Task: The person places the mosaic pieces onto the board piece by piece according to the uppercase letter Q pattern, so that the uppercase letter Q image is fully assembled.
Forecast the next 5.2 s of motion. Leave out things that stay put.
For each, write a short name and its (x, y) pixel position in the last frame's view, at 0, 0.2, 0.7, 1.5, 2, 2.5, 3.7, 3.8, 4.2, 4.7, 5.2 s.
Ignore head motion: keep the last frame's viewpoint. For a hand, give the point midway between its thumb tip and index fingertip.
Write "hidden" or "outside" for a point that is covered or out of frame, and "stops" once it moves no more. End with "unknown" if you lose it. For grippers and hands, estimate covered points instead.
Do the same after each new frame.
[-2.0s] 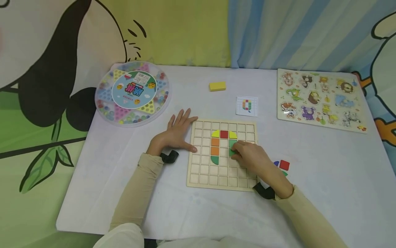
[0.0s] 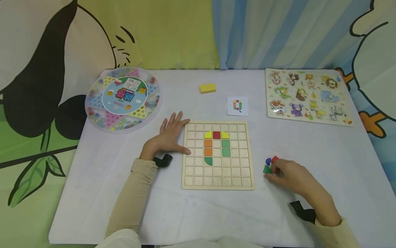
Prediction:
green quarter-circle mosaic piece: (267, 169) (267, 170) (264, 168) (233, 161) (226, 161) stops
red square mosaic piece: (275, 160) (275, 160) (275, 160) (275, 160) (275, 160) (275, 160) (276, 160) (277, 160) (278, 159) (276, 157) (260, 154)
right hand: (270, 177) (267, 174) (264, 172) (234, 165) (226, 166) (224, 164) (275, 161) (279, 163) (280, 164) (278, 162) (261, 157)

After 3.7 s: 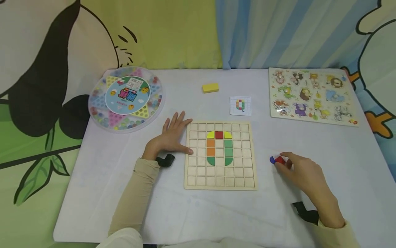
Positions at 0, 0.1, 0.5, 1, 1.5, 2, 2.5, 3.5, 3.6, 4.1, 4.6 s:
red square mosaic piece: (280, 161) (280, 161) (281, 159) (279, 158) (263, 154) (234, 157) (220, 161) stops
right hand: (278, 162) (282, 164) (283, 165) (281, 162) (264, 158) (235, 159) (220, 163) (217, 163) (217, 163) (219, 163) (246, 156)

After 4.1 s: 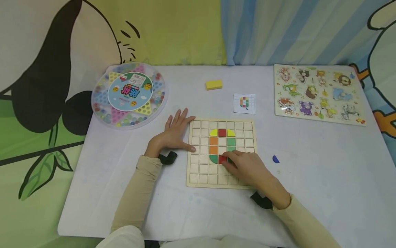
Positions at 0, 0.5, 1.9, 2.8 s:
blue semicircle mosaic piece: (275, 159) hidden (261, 162) (232, 170)
right hand: (222, 161) (249, 155) (260, 165) (231, 173)

